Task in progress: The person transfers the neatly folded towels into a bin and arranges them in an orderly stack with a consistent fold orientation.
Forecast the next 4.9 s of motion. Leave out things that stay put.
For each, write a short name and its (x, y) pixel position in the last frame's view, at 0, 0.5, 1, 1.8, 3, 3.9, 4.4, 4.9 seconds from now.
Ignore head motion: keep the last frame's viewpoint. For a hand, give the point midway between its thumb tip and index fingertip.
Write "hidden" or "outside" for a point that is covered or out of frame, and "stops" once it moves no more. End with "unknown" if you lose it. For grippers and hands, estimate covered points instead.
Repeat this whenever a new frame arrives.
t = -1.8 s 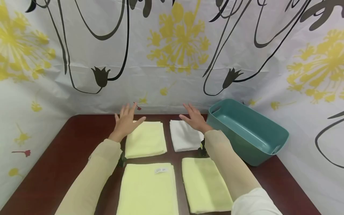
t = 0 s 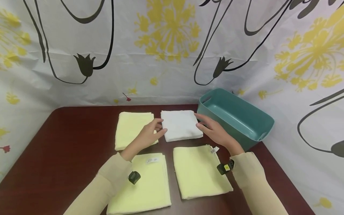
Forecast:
left hand: (168, 125) (176, 133) (179, 141) (181, 152) (184, 158) (186, 160) (186, 158) (184, 155)
right hand: (199, 120) (207, 129) (212, 137) (221, 151) (218, 162) stops

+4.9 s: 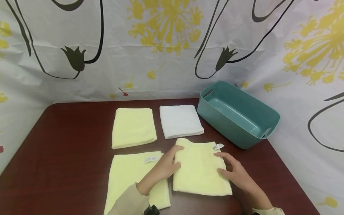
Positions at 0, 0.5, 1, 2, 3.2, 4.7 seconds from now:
folded yellow towel with tag: (200, 168) (199, 165) (200, 161) (203, 150) (217, 133) (233, 121)
left hand: (184, 155) (184, 151) (184, 147) (187, 133) (201, 114) (221, 99)
right hand: (218, 161) (219, 160) (222, 157) (226, 148) (240, 135) (256, 125)

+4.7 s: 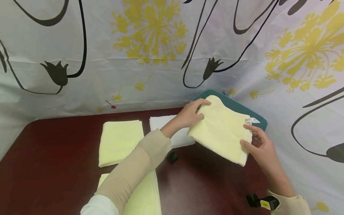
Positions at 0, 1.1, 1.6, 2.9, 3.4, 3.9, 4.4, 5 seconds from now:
folded yellow towel with tag: (222, 130) (225, 124) (226, 124) (230, 119) (229, 114) (230, 113) stops
left hand: (209, 108) (215, 103) (216, 103) (221, 99) (221, 95) stops
right hand: (245, 132) (247, 128) (247, 127) (251, 122) (251, 117) (251, 115) stops

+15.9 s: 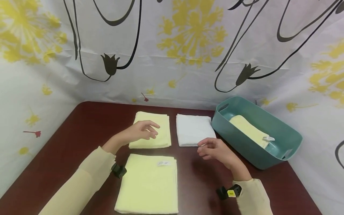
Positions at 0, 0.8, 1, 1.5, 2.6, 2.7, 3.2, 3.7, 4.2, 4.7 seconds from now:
folded yellow towel with tag: (149, 183) (149, 183) (149, 183) (149, 183) (150, 183) (150, 182) (150, 183) (150, 184) (152, 183) (156, 173)
left hand: (161, 132) (138, 147) (135, 151) (131, 162) (136, 165) (137, 164) (138, 162) (140, 162) (140, 165) (141, 156)
right hand: (202, 148) (187, 157) (186, 159) (183, 166) (176, 169) (176, 169) (175, 168) (171, 172) (174, 169) (178, 160)

